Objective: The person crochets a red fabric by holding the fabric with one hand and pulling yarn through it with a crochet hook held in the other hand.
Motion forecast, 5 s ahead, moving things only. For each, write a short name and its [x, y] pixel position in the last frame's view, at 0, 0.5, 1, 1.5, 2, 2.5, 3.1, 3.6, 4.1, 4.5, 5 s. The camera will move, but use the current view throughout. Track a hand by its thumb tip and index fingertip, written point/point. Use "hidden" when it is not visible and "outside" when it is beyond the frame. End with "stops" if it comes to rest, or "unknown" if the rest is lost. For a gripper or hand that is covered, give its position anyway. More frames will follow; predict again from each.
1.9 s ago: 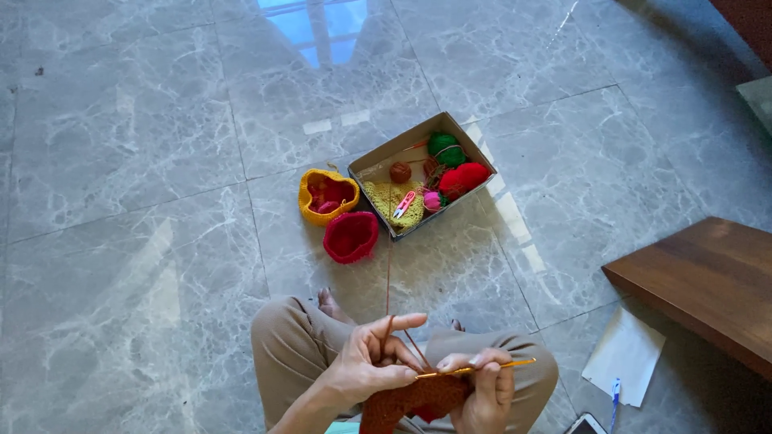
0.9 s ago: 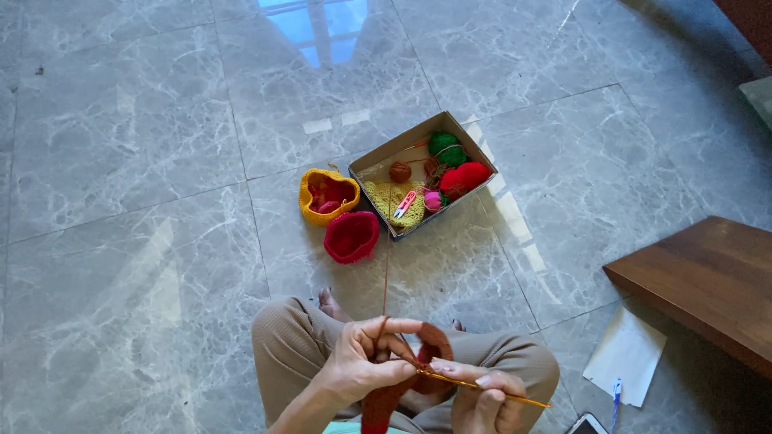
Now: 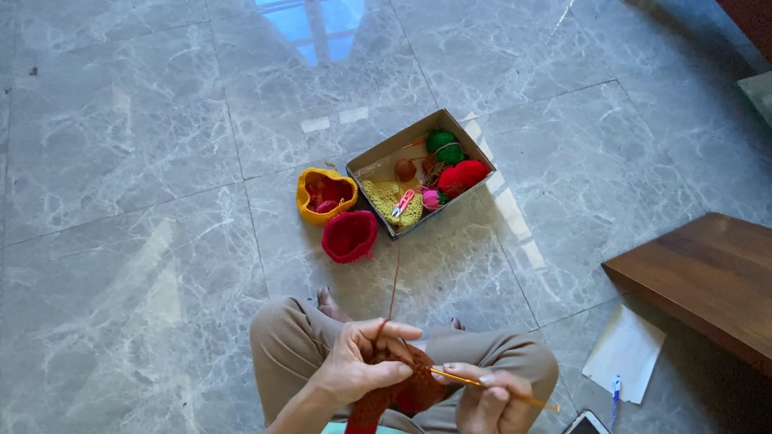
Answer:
orange crochet hook: [492, 388] [449, 371] [490, 387] [480, 368] [473, 374] [438, 371] [483, 385] [441, 372] [489, 381] [450, 376] [496, 387]
rust-red crocheted fabric: [402, 388] [420, 383] [399, 401] [420, 384] [413, 397] [419, 380] [407, 383] [419, 386] [406, 390] [422, 380] [402, 403]
left hand: [405, 373]/[418, 337] [432, 378]/[423, 311] [396, 388]/[420, 346] [413, 380]/[423, 317] [413, 381]/[426, 329] [410, 365]/[416, 319] [409, 369]/[421, 335] [430, 384]/[415, 298] [412, 375]/[424, 324] [438, 391]/[424, 306] [397, 390]/[422, 350]
right hand: [504, 396]/[491, 381] [443, 382]/[445, 376] [509, 396]/[490, 381] [491, 370]/[478, 363] [493, 377]/[475, 369] [448, 409]/[449, 392] [503, 398]/[486, 382] [435, 390]/[444, 386] [517, 389]/[492, 379] [447, 398]/[452, 384] [519, 395]/[498, 383]

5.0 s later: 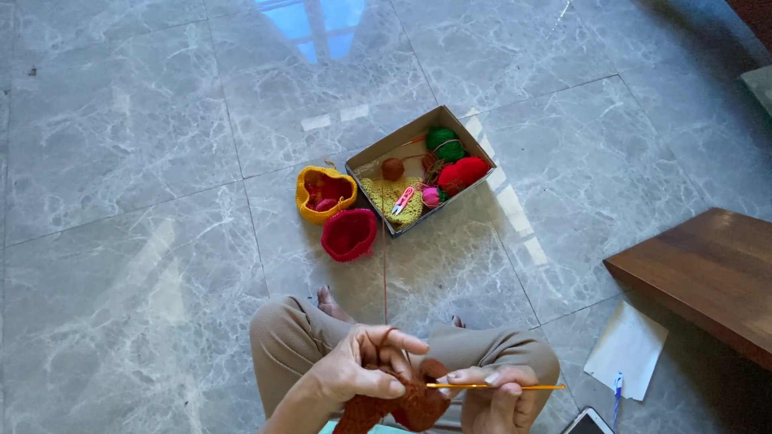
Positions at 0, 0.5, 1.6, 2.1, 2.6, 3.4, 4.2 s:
orange crochet hook: [495, 386] [477, 365] [430, 366] [474, 381] [441, 368] [448, 371] [480, 374]
rust-red crocheted fabric: [401, 403] [418, 382] [414, 381] [411, 383] [419, 383] [419, 376] [398, 393]
left hand: [396, 390]/[421, 349] [413, 381]/[424, 319] [413, 372]/[417, 313] [414, 374]/[425, 330] [431, 382]/[411, 294] [431, 386]/[423, 313] [417, 387]/[430, 327]
right hand: [518, 393]/[497, 382] [491, 367]/[476, 360] [423, 391]/[433, 385] [492, 393]/[476, 377] [442, 388]/[448, 385] [444, 382]/[450, 373] [505, 378]/[484, 368]

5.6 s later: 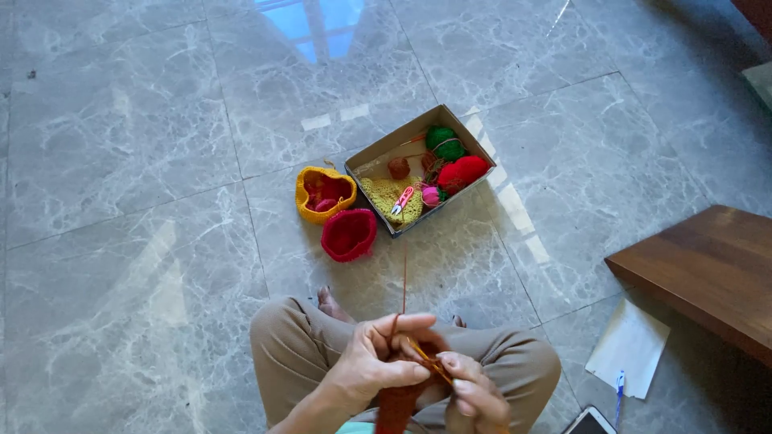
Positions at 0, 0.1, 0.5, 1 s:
orange crochet hook: [449, 379] [482, 396] [476, 385] [460, 381]
left hand: [419, 377]/[432, 322] [410, 368]/[423, 333] [429, 381]/[440, 327] [432, 365]/[399, 282]
right hand: [469, 412]/[465, 390] [502, 418]/[492, 391] [483, 398]/[476, 377] [450, 378]/[449, 367]

